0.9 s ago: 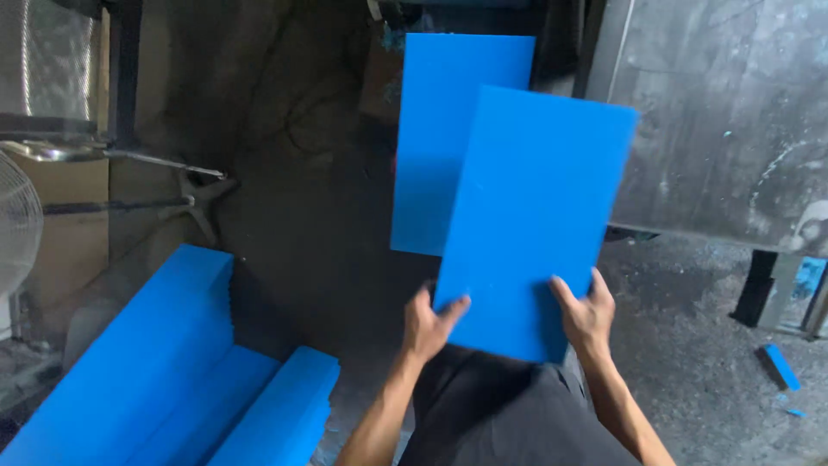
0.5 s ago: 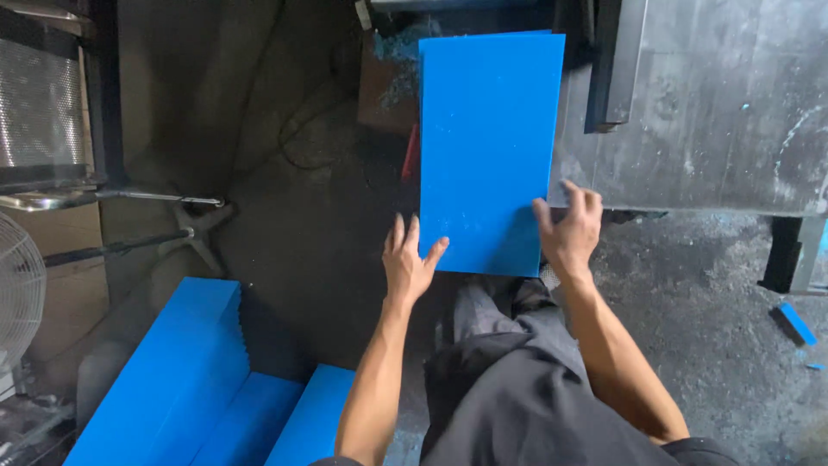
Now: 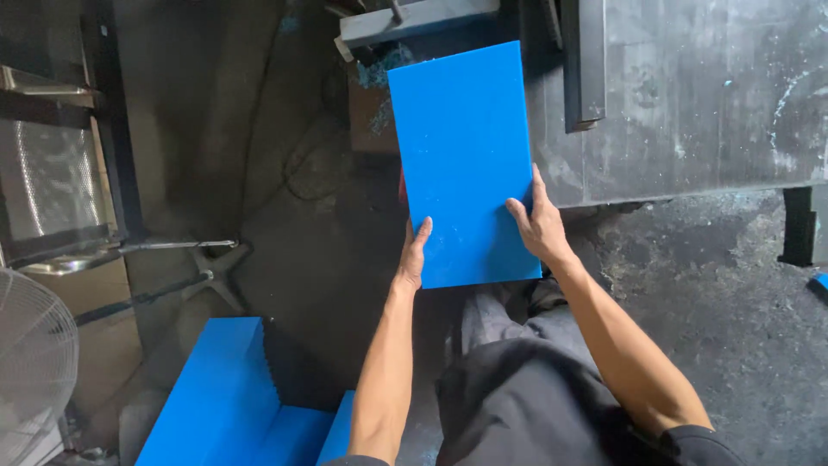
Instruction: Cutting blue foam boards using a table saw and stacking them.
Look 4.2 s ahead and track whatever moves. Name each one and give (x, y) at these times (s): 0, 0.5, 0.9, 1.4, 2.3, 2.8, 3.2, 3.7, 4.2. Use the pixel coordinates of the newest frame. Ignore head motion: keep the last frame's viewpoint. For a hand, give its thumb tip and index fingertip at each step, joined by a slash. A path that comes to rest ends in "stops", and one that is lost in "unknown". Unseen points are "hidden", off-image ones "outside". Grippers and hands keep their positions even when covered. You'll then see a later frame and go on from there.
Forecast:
rectangular blue foam board: (466, 166) (447, 183) (442, 213) (469, 293) outside outside outside outside outside
stack of blue foam boards: (466, 168) (443, 178) (435, 202) (478, 298) outside outside outside outside outside
left hand: (430, 222)/(419, 206) (412, 234)/(414, 220) (410, 265)/(413, 249) (414, 317)/(423, 307) outside outside outside outside outside
right hand: (511, 202)/(539, 163) (507, 202)/(509, 177) (491, 211)/(488, 195) (527, 280)/(518, 276) outside outside outside outside outside

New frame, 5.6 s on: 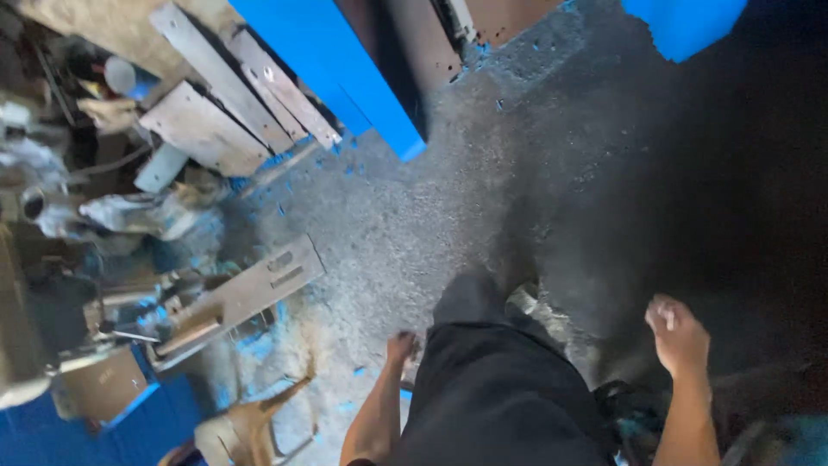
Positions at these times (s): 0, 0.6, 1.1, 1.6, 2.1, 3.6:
long blue foam board: hidden hidden outside outside outside (688, 173)
left hand: (416, 330)/(417, 333) (446, 205)/(447, 206) outside outside outside (676, 114)/(658, 142)
right hand: (649, 315)/(660, 305) (628, 285)/(625, 287) (638, 227)/(637, 237) (790, 9)/(796, 20) outside outside

